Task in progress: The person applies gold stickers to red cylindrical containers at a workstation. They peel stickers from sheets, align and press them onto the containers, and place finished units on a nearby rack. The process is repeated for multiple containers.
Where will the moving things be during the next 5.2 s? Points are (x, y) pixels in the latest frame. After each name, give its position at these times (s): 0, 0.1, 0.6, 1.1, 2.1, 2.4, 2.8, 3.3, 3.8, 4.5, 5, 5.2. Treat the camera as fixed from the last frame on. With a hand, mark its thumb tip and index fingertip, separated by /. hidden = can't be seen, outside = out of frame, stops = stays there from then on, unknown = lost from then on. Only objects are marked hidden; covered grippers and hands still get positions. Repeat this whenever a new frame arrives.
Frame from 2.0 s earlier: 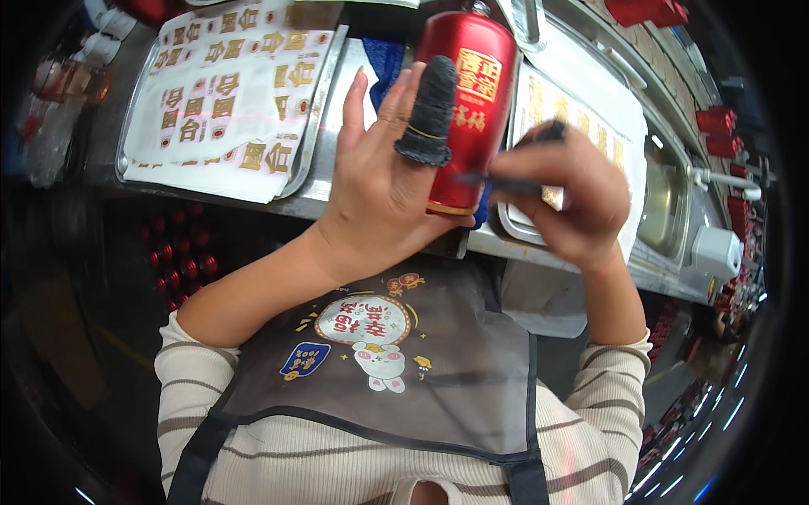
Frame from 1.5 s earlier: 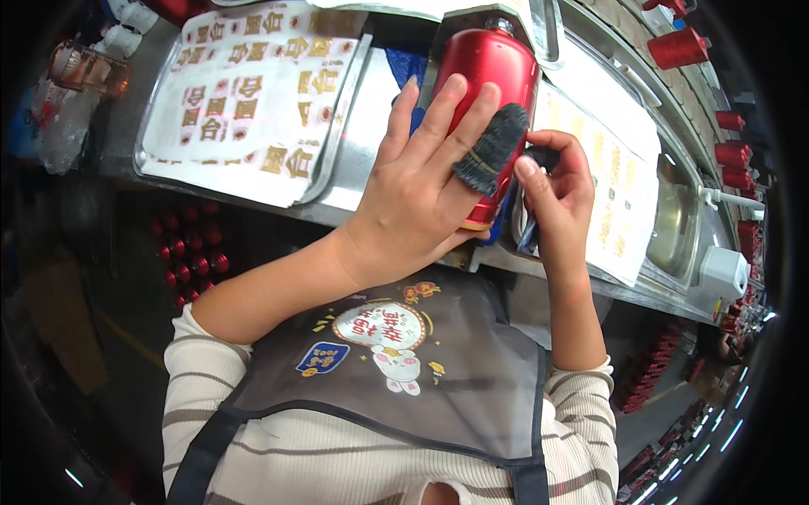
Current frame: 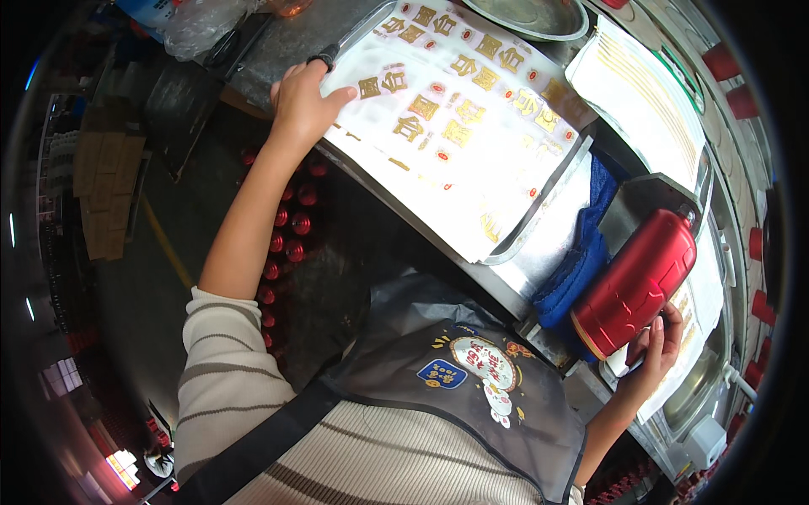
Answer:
red bottle: (635, 283) (636, 285) (633, 285) (633, 284) (629, 283) (629, 284) (617, 281) (612, 268) (612, 256) (612, 270) (625, 274) (626, 275)
dark blue scraper card: (632, 364) (633, 363) (631, 365) (630, 365) (629, 361) (631, 366) (624, 372) hidden hidden (612, 341) (654, 335) (653, 336)
gold two-character sticker: (380, 85) (382, 82) (381, 74) (380, 75) (374, 68) (407, 28) (522, 4) (560, 25) (685, 340) (658, 282) (666, 280) (665, 280)
left hand: (351, 90)/(328, 75) (352, 80)/(333, 67) (338, 61)/(338, 49) (332, 63)/(328, 58) (356, 41)/(346, 42) (381, 6)/outside outside outside (678, 256)/(695, 245) (678, 217)/(676, 203) (629, 299)/(613, 263) (630, 299)/(614, 264)
right hand: (658, 320)/(660, 302) (656, 319)/(659, 302) (654, 320)/(658, 305) (654, 317)/(656, 303) (653, 316)/(655, 303) (657, 320)/(659, 306) (653, 327)/(658, 315) (586, 356)/(650, 311) (587, 340)/(650, 288) (636, 298)/(658, 269) (643, 299)/(681, 256) (638, 299)/(676, 255)

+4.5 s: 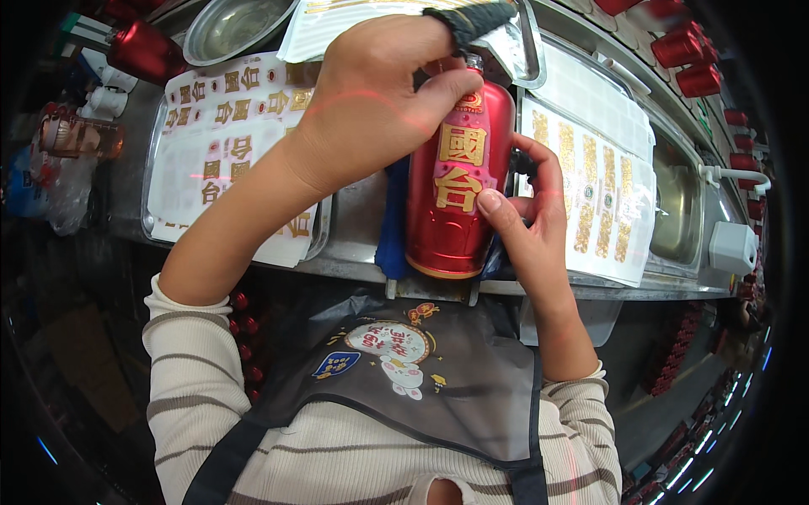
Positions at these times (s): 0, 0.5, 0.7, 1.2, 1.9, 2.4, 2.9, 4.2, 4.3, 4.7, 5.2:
dark blue scraper card: (496, 246) (526, 213) (525, 215) (524, 217) (515, 184) (512, 184) (525, 201) (504, 199) (506, 199) (511, 196) (504, 250)
gold two-character sticker: (460, 162) (476, 152) (476, 153) (477, 154) (479, 159) (480, 159) (477, 154) (469, 163) (471, 163) (469, 160) (470, 152)
left hand: (458, 75)/(446, 65) (468, 197)/(438, 174) (469, 197)/(438, 174) (468, 196)/(437, 176) (477, 177)/(452, 152) (475, 181)/(445, 164) (475, 142)/(454, 117) (480, 92)/(464, 88) (481, 92)/(464, 88) (495, 92)/(461, 95) (452, 178)/(428, 144)
right hand: (481, 189)/(508, 139) (486, 185)/(489, 109) (480, 189)/(482, 113) (479, 189)/(487, 111) (482, 103)/(498, 91) (481, 101)/(500, 88) (519, 120)/(523, 97) (481, 117)/(503, 99) (482, 116)/(503, 98) (488, 119)/(503, 87) (495, 175)/(520, 123)

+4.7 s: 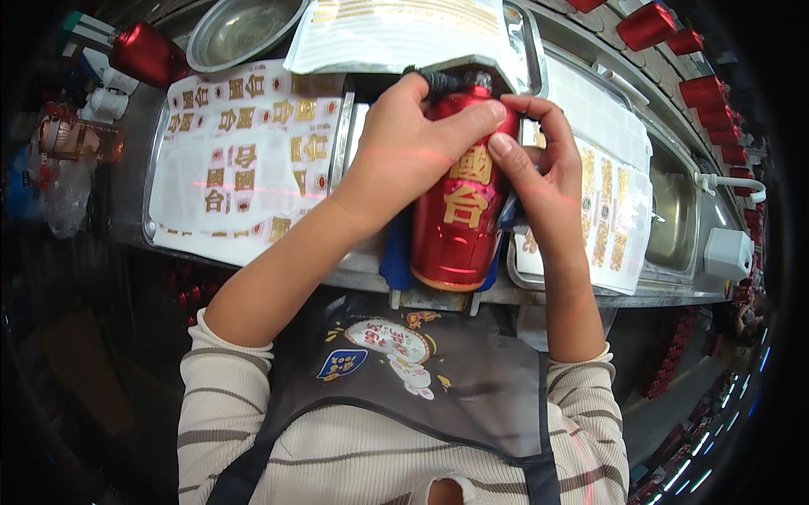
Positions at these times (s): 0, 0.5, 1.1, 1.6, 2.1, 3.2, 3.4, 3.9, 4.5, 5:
dark blue scraper card: (511, 210) (502, 261) (500, 264) (560, 192) (512, 123) (551, 201) (544, 202) (495, 262) (495, 271) (492, 273)
gold two-character sticker: (470, 174) (471, 167) (475, 165) (480, 168) (495, 173) (473, 167) (473, 165) (467, 160) (475, 168) (472, 170)
left hand: (498, 109)/(464, 109) (455, 194)/(430, 157) (463, 211)/(438, 154) (472, 222)/(437, 148) (476, 229)/(441, 143) (453, 207)/(428, 140) (472, 246)/(470, 192) (459, 227)/(452, 185) (466, 189)/(456, 157) (457, 187)/(429, 165)
right hand: (490, 135)/(506, 101) (495, 191)/(521, 137) (482, 204)/(523, 136) (570, 185)/(580, 157) (528, 119)/(535, 93) (545, 193)/(566, 190) (545, 193)/(560, 189) (497, 196)/(519, 178) (490, 199)/(522, 173) (487, 200)/(520, 173)

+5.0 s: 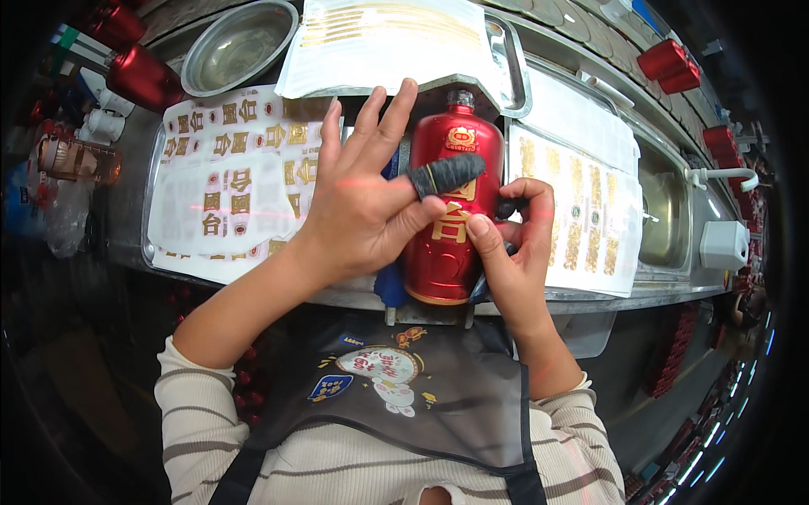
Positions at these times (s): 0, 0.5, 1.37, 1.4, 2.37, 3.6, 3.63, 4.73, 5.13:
red bottle: (450, 205) (451, 200) (457, 188) (460, 190) (452, 197) (390, 199) (389, 200) (452, 216) (452, 216)
dark blue scraper card: (482, 285) (482, 281) (538, 226) (544, 217) (524, 238) (621, 284) (615, 286) (689, 292) (622, 306)
gold two-character sticker: (456, 187) (455, 182) (469, 160) (473, 164) (455, 173) (370, 180) (369, 180) (426, 179) (457, 180)
gold band sticker with green emblem: (613, 225) (613, 225) (613, 225) (613, 225) hidden (621, 232) (619, 231) (658, 247) (468, 321)
left hand: (442, 205)/(415, 185) (433, 146)/(415, 143) (438, 245)/(440, 206) (441, 265)/(446, 225) (447, 217)/(424, 148) (341, 177)/(339, 150) (338, 175)/(337, 149) (588, 161)/(588, 165) (410, 278)/(429, 230)
right hand: (472, 215)/(504, 186) (471, 211)/(500, 185) (540, 175)/(530, 174) (555, 172)/(545, 166) (523, 212)/(537, 206) (617, 244)/(626, 243) (607, 250)/(623, 245) (659, 222)/(668, 212) (551, 303)/(566, 301)

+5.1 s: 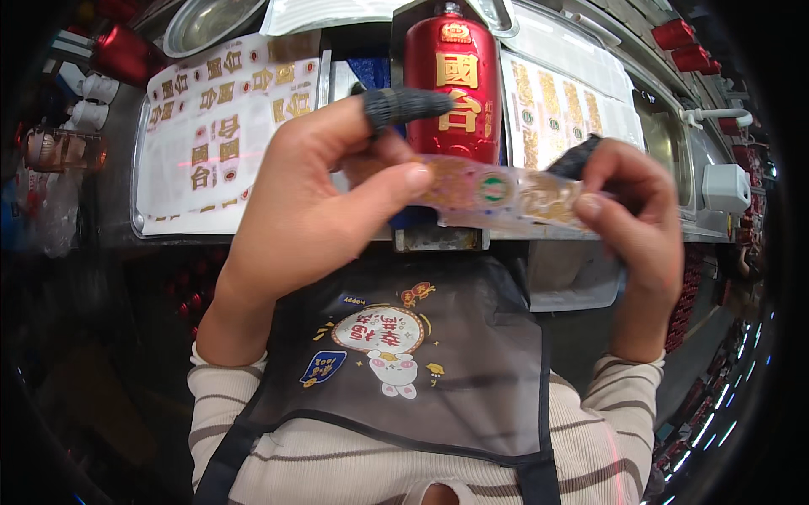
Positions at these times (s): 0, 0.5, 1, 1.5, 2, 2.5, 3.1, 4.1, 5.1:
dark blue scraper card: (652, 213) (555, 234) (546, 230) (540, 224) (531, 226) (529, 226) (526, 224) (511, 231) (532, 227)
gold two-character sticker: (456, 78) (456, 78) (456, 78) (456, 78) (478, 83) (473, 86) stops
gold band sticker with green emblem: (496, 192) (456, 166) (458, 171) (457, 171) (473, 170) (467, 171) stops
left hand: (417, 174)/(434, 120) (393, 148)/(387, 137) (408, 151)/(392, 146) (430, 225)/(401, 98) (430, 151)/(409, 80) (434, 158)/(408, 89) (471, 159)/(429, 105) (441, 155)/(413, 95) (464, 169)/(425, 106)
right hand: (580, 201)/(595, 200) (523, 163)/(535, 171) (516, 164)/(524, 169) (506, 158)/(509, 153) (505, 161)/(504, 124) (495, 161)/(500, 120) (490, 155)/(498, 122) (469, 160)/(499, 125) (491, 163)/(497, 123)

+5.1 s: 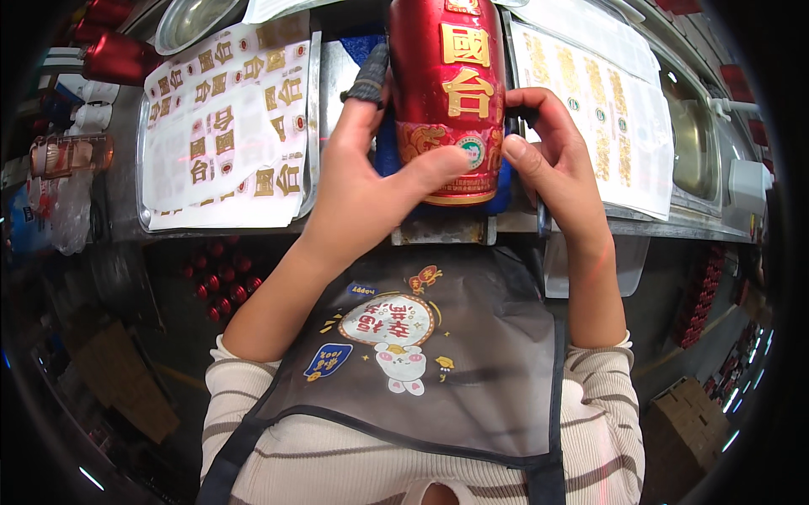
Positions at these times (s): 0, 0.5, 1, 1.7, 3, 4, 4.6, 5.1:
red bottle: (449, 93) (448, 93) (451, 87) (450, 93) (446, 93) (439, 84) (439, 80) (434, 81)
dark blue scraper card: (542, 217) (538, 231) (537, 226) (539, 224) (528, 230) hidden hidden hidden
gold two-character sticker: (466, 59) (465, 57) (475, 53) (473, 55) (454, 58) (435, 65) (432, 64) (428, 64)
gold band sticker with green emblem: (468, 154) (465, 149) (477, 145) (477, 146) (456, 146) (438, 153) (433, 143) (429, 143)
left hand: (463, 156)/(420, 84) (435, 180)/(399, 88) (450, 178)/(412, 87) (438, 170)/(403, 83) (449, 169)/(403, 86) (455, 133)/(406, 85) (458, 143)/(411, 86) (450, 139)/(406, 85)
right hand: (496, 146)/(504, 100) (493, 166)/(500, 101) (489, 175)/(505, 101) (495, 165)/(506, 99) (486, 161)/(502, 102) (473, 145)/(483, 105) (470, 152)/(480, 103) (476, 140)/(479, 98)

